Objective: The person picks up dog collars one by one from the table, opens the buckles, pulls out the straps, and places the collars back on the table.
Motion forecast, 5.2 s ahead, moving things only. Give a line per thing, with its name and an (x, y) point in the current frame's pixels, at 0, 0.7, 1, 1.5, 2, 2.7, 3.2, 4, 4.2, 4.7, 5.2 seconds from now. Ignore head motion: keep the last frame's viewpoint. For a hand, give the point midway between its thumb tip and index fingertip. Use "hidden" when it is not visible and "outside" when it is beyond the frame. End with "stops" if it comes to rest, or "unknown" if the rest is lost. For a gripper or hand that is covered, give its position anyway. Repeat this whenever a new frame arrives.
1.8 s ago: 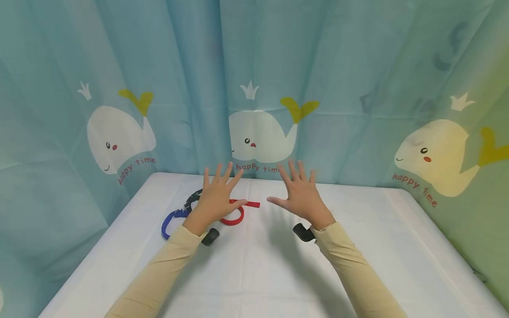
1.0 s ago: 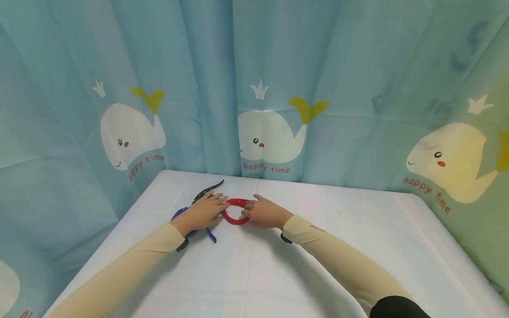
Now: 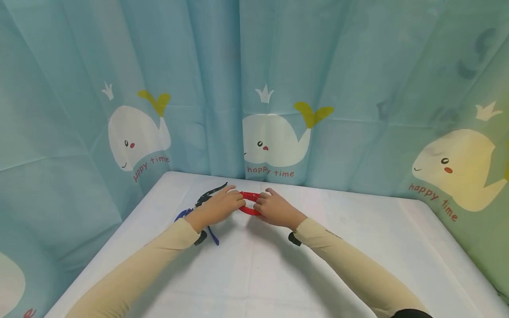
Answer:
red dog collar: (250, 203) (281, 193) (287, 203) (289, 206) (289, 206) (290, 208) (291, 206) (289, 205) stops
left hand: (239, 209) (270, 195) (277, 202) (283, 209) (287, 213) (288, 212) (287, 209) (284, 213) (282, 212) (287, 216) (285, 212)
right hand: (257, 215) (289, 202) (289, 208) (292, 209) (292, 213) (299, 211) (301, 211) (292, 212) stops

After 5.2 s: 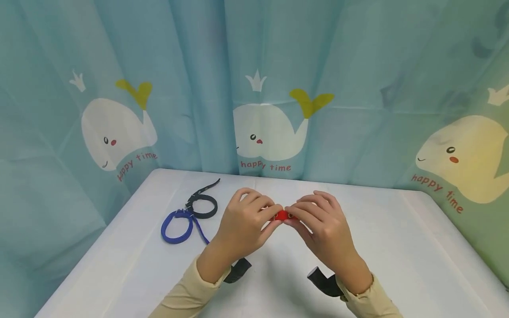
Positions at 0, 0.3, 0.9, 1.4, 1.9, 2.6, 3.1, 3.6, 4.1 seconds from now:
left hand: (281, 216) (280, 215) (278, 213) (280, 214) (273, 209) (281, 224) (263, 207) (280, 216) (275, 217)
right hand: (287, 214) (285, 215) (291, 213) (285, 215) (291, 214) (294, 214) (296, 218) (297, 212) (293, 217)

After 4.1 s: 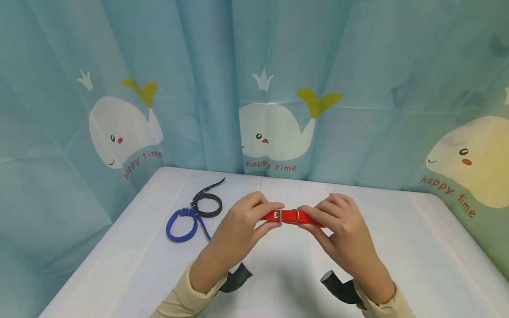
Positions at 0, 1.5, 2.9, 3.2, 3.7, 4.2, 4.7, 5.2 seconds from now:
red dog collar: (291, 216) (286, 219) (288, 220) (287, 221) (290, 217) (281, 224) (283, 221) (286, 221)
right hand: (300, 219) (290, 227) (296, 223) (292, 223) (303, 218) (293, 224) stops

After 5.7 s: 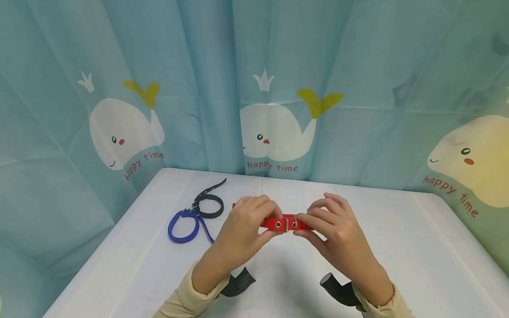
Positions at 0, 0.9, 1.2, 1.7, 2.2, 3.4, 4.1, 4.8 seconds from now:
left hand: (283, 229) (285, 225) (282, 217) (282, 218) (281, 220) (286, 227) (285, 225) (283, 224)

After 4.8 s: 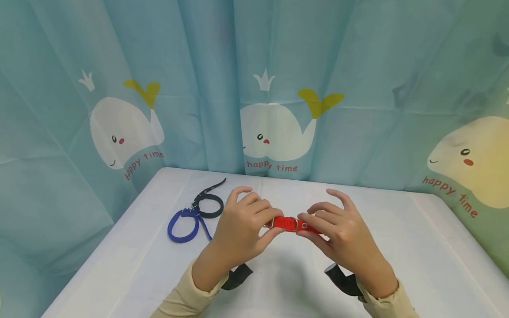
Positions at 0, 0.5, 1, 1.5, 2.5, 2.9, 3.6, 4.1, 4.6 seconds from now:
red dog collar: (290, 224) (294, 224) (290, 227) (268, 239) (283, 246) (271, 237) (274, 215) (318, 194) (330, 204)
left hand: (283, 224) (277, 218) (276, 221) (273, 217) (287, 229) (277, 226) (270, 215) (260, 196) (276, 201)
right hand: (299, 227) (303, 222) (299, 227) (300, 219) (301, 224) (309, 222) (333, 215) (374, 198) (385, 212)

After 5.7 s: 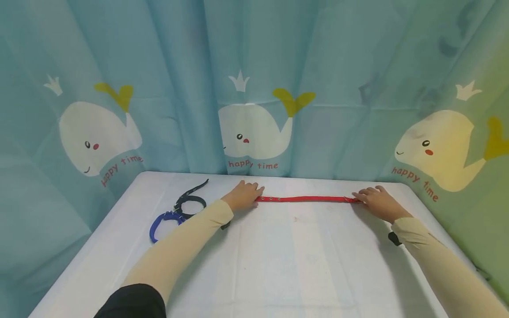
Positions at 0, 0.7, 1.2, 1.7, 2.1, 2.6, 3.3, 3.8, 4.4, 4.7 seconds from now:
black dog collar: (190, 204) (190, 204) (190, 204) (194, 202) (199, 205) (202, 203) (211, 196) (228, 205) (246, 210) (244, 212)
left hand: (260, 197) (179, 194) (175, 199) (182, 204) (188, 200) (194, 194) (207, 192) (225, 204) (243, 212) (242, 212)
right hand: (358, 201) (246, 189) (200, 203) (202, 198) (205, 195) (211, 192) (223, 192) (256, 201) (268, 209) (273, 206)

